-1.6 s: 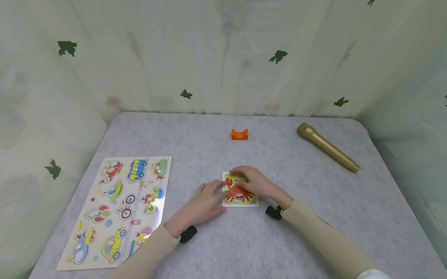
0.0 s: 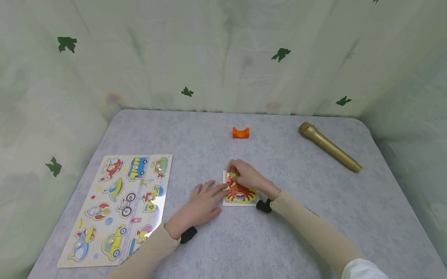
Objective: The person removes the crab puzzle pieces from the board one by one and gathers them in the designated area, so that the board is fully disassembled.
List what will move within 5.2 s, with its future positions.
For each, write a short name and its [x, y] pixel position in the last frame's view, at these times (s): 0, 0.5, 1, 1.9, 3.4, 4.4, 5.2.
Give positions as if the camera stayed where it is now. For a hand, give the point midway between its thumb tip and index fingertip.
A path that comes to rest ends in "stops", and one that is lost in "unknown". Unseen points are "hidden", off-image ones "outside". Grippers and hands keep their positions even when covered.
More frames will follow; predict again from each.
crab claw puzzle piece: [231, 178] [229, 173] [260, 162] [269, 165] stops
crab eyes puzzle piece: [240, 178] [240, 178] [240, 178] [240, 178] [239, 179] [239, 177] [245, 168]
left hand: [220, 200] [219, 199] [220, 200] [221, 199] [232, 202] stops
right hand: [225, 175] [224, 171] [253, 159] [262, 161] [232, 178] [234, 176] [239, 166]

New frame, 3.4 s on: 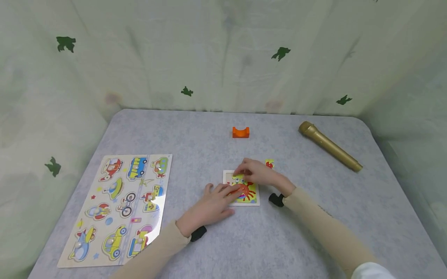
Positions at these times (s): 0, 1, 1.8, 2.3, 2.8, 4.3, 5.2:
crab eyes puzzle piece: [239, 178] [239, 177] [245, 168] [283, 163] stops
crab claw puzzle piece: [250, 180] [250, 180] [250, 180] [250, 180] [250, 180] [251, 179] [264, 170]
right hand: [232, 177] [234, 175] [239, 165] [276, 159] [280, 161] [244, 178] [257, 166]

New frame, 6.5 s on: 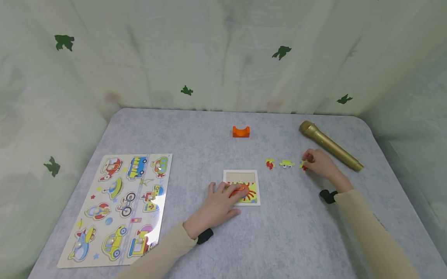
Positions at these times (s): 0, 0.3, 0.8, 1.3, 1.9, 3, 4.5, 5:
crab side legs puzzle piece: [252, 188] [252, 188] [252, 188] [250, 187] [249, 187] [252, 186] [305, 178] [304, 180]
right hand: [296, 162] [295, 158] [253, 176] [243, 186] [245, 186] [245, 185] [300, 175] [301, 178]

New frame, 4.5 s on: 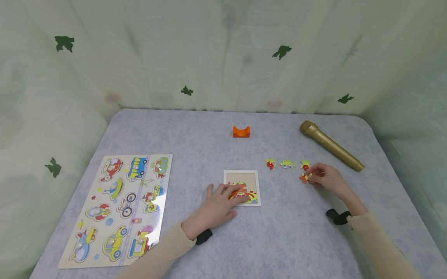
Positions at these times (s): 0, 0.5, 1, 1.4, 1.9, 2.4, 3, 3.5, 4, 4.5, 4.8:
orange crab body puzzle piece: [241, 188] [241, 188] [241, 188] [241, 188] [241, 188] [241, 187] [241, 187] [240, 186] [242, 184] [272, 176] [284, 176]
right hand: [300, 175] [301, 178] [299, 173] [270, 174] [243, 186] [238, 187] [237, 186] [236, 184] [237, 181] [267, 172] [279, 172]

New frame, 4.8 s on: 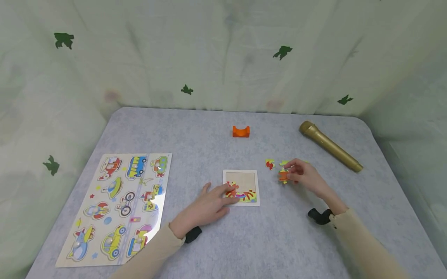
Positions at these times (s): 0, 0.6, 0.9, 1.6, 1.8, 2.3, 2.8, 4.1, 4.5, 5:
crab side legs puzzle piece: [232, 186] [232, 186] [232, 186] [232, 186] [232, 186] [232, 187] [231, 187] [232, 187] [247, 174] [274, 177]
right hand: [279, 172] [286, 175] [287, 176] [261, 177] [245, 181] [226, 186] [227, 185] [227, 183] [244, 172] [270, 174]

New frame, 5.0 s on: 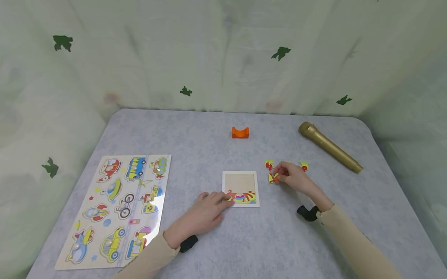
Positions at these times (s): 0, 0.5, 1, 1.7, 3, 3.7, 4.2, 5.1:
striped crab legs corner piece: [251, 198] [251, 198] [251, 198] [249, 197] [258, 193] [305, 194] [308, 196] [310, 197]
right hand: [270, 175] [268, 177] [259, 179] [243, 196] [253, 190] [295, 188] [302, 192] [248, 193]

